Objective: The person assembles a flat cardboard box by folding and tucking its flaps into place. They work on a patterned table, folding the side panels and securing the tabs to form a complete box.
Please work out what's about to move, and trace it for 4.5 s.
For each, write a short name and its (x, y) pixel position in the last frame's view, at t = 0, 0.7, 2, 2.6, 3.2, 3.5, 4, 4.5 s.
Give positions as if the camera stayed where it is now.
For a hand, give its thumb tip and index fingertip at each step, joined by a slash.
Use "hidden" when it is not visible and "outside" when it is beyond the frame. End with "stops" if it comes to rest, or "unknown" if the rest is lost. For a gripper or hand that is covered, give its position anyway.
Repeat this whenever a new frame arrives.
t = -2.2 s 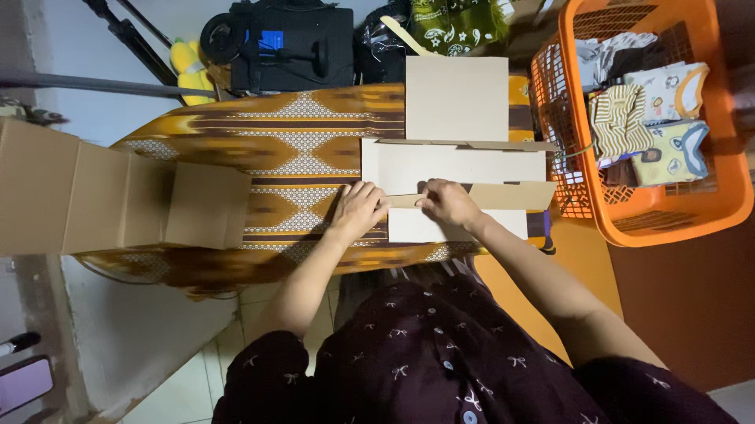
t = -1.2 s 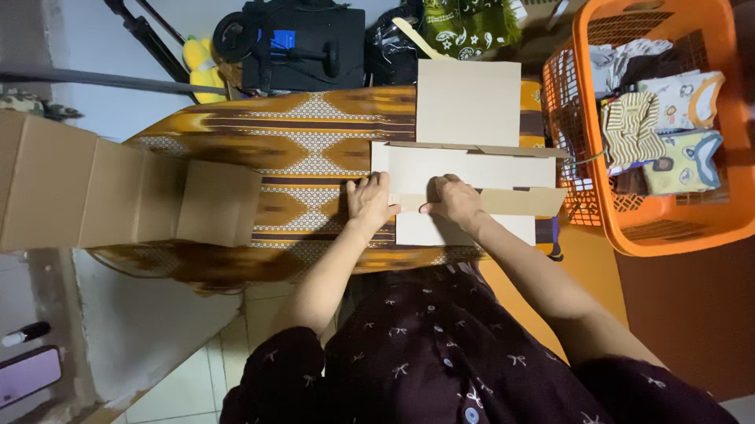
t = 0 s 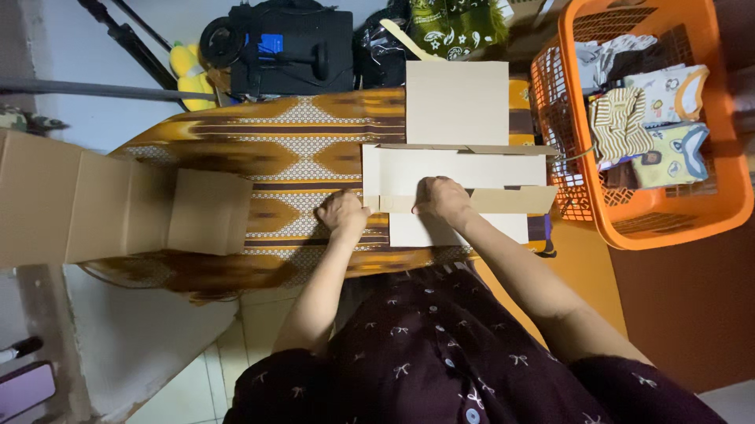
folding cardboard box: (457, 175) (456, 178) (409, 218) stops
left hand: (370, 210)/(352, 204) (376, 191)/(363, 175) (465, 195)/(465, 186) (462, 186)/(459, 185) (461, 184)/(460, 180) (457, 187)/(455, 186) stops
right hand: (414, 215)/(431, 195) (492, 180)/(499, 165) (476, 197)/(473, 189) (449, 204)/(464, 189) (459, 210)/(461, 195) (468, 196)/(463, 197) stops

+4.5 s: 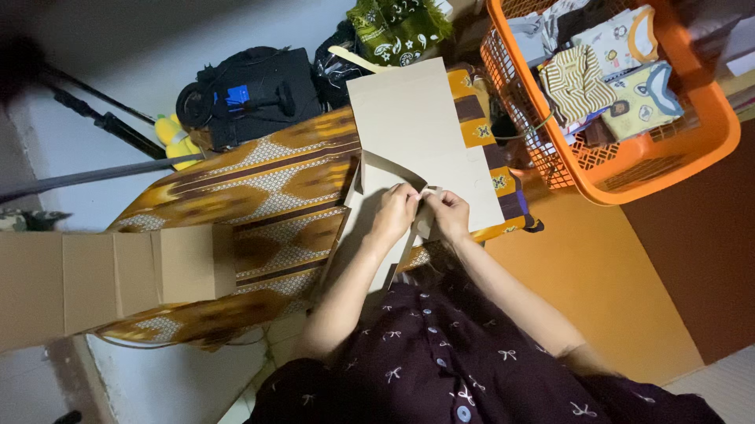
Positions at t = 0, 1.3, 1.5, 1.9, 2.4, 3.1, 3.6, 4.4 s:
folding cardboard box: (375, 233) (367, 229) (367, 229) (367, 234) (373, 231) (375, 223) (416, 197) (426, 130)
left hand: (417, 197)/(416, 198) (415, 196)/(415, 188) (416, 196)/(415, 183) (419, 197)/(418, 189) (413, 193)/(417, 190) (413, 194)/(419, 188) (327, 182)/(348, 148) (419, 215)/(410, 204)
right hand: (429, 196)/(428, 202) (423, 192)/(422, 194) (424, 191)/(427, 193) (421, 192)/(421, 194) (417, 194)/(420, 200) (411, 188)/(424, 186) (401, 129)/(399, 122) (448, 164)/(431, 155)

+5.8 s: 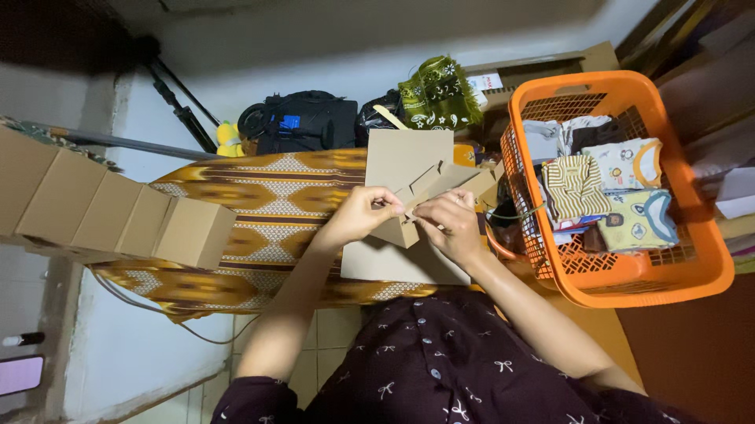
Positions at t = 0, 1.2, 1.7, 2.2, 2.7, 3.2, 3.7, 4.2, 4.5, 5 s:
folding cardboard box: (434, 198) (407, 234) (407, 234) (406, 236) (405, 238) (422, 197) (436, 183) (433, 206) (430, 207) (422, 182)
left hand: (403, 210)/(400, 210) (375, 209)/(354, 172) (379, 214)/(367, 185) (382, 215)/(375, 186) (365, 228)/(364, 202) (403, 245)/(403, 243) (424, 244)/(419, 243) (382, 210)/(388, 198) (360, 213)/(369, 198) (362, 209)/(368, 191)
right hand: (419, 221)/(420, 215) (388, 203)/(385, 202) (375, 207)/(370, 200) (379, 206)/(368, 205) (425, 284)/(427, 271) (443, 216)/(442, 219) (429, 220)/(421, 214) (482, 175)/(514, 149) (493, 199)/(498, 202) (479, 165)/(492, 157)

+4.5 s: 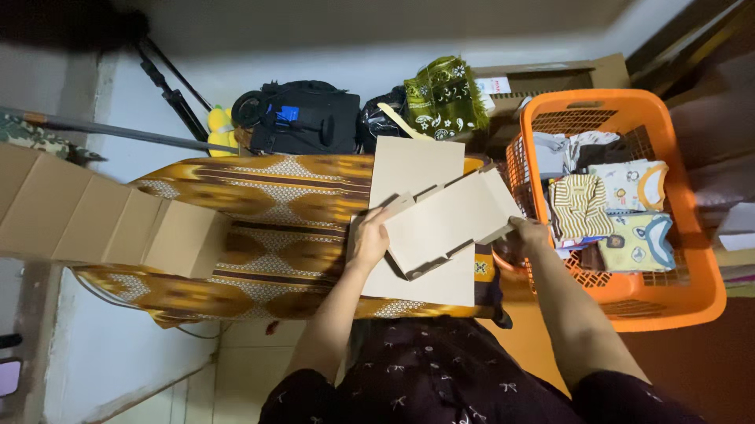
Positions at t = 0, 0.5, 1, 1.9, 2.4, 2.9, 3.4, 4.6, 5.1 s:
folding cardboard box: (448, 220) (444, 196) (436, 202) (394, 205) (389, 210) (393, 203) (397, 186) (395, 186) (413, 176)
left hand: (379, 226)/(387, 210) (380, 221)/(387, 202) (391, 216)/(387, 195) (428, 236)/(424, 232) (423, 219)/(417, 209) (415, 204)/(411, 191) (420, 185)/(417, 171) (414, 181)/(412, 165) (432, 169)/(433, 149)
right hand: (511, 213)/(514, 216) (503, 181)/(517, 173) (491, 194)/(482, 189) (434, 224)/(427, 211) (436, 224)/(445, 206) (444, 210)/(448, 177) (454, 171)/(457, 167) (457, 174)/(460, 165) (471, 164)/(478, 157)

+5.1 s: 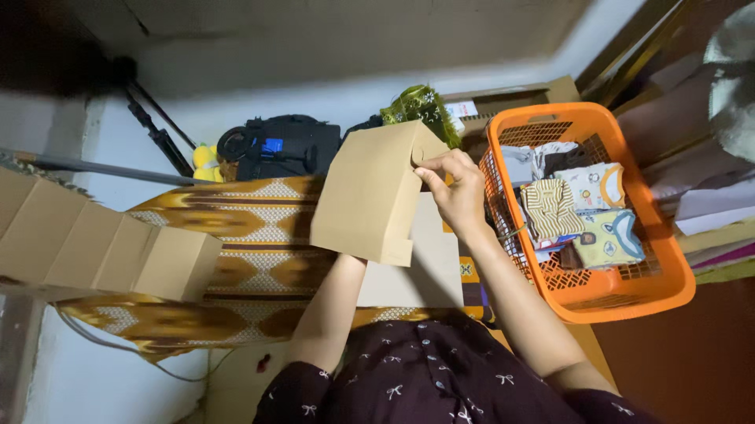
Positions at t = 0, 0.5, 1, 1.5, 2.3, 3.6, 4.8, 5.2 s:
folding cardboard box: (372, 188) (363, 152) (347, 162) (378, 195) (388, 198) (368, 198) (376, 189) (387, 194)
left hand: (391, 182)/(390, 164) (387, 150)/(389, 129) (367, 150)/(370, 128) (373, 182)/(377, 164) (355, 214)/(363, 198) (371, 209)/(369, 203) (395, 204)/(416, 182) (361, 214)/(357, 192)
right hand: (419, 172)/(424, 166) (415, 151)/(427, 139) (395, 145)/(397, 137) (396, 182)/(402, 169) (410, 199)/(418, 191) (381, 220)/(377, 212) (388, 223)/(394, 218) (377, 216)/(372, 216)

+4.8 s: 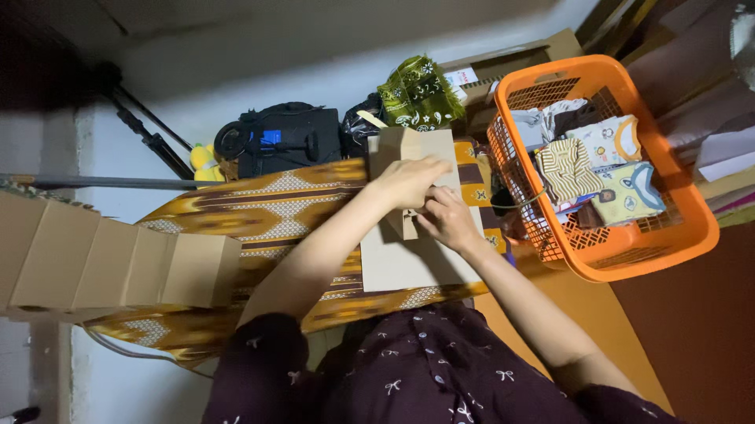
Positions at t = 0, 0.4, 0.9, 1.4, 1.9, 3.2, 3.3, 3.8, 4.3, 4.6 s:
folding cardboard box: (403, 183) (414, 186) (414, 195) (420, 196) (417, 198) (398, 206) (399, 209) (400, 205) (403, 212) (403, 214)
left hand: (426, 197)/(445, 171) (390, 209)/(383, 187) (380, 195)/(384, 181) (372, 191)/(385, 182) (361, 194)/(378, 184) (374, 218)/(354, 203) (377, 221)/(363, 205) (366, 223)/(354, 196) (359, 227)/(351, 198) (359, 233)/(352, 202)
right hand: (420, 216)/(426, 211) (406, 210)/(401, 210) (400, 193)/(396, 197) (399, 195)/(392, 199) (387, 199)/(381, 202) (385, 205)/(383, 211) (385, 206)/(381, 208) (375, 205)/(370, 203) (366, 208)/(360, 210) (364, 211)/(360, 211)

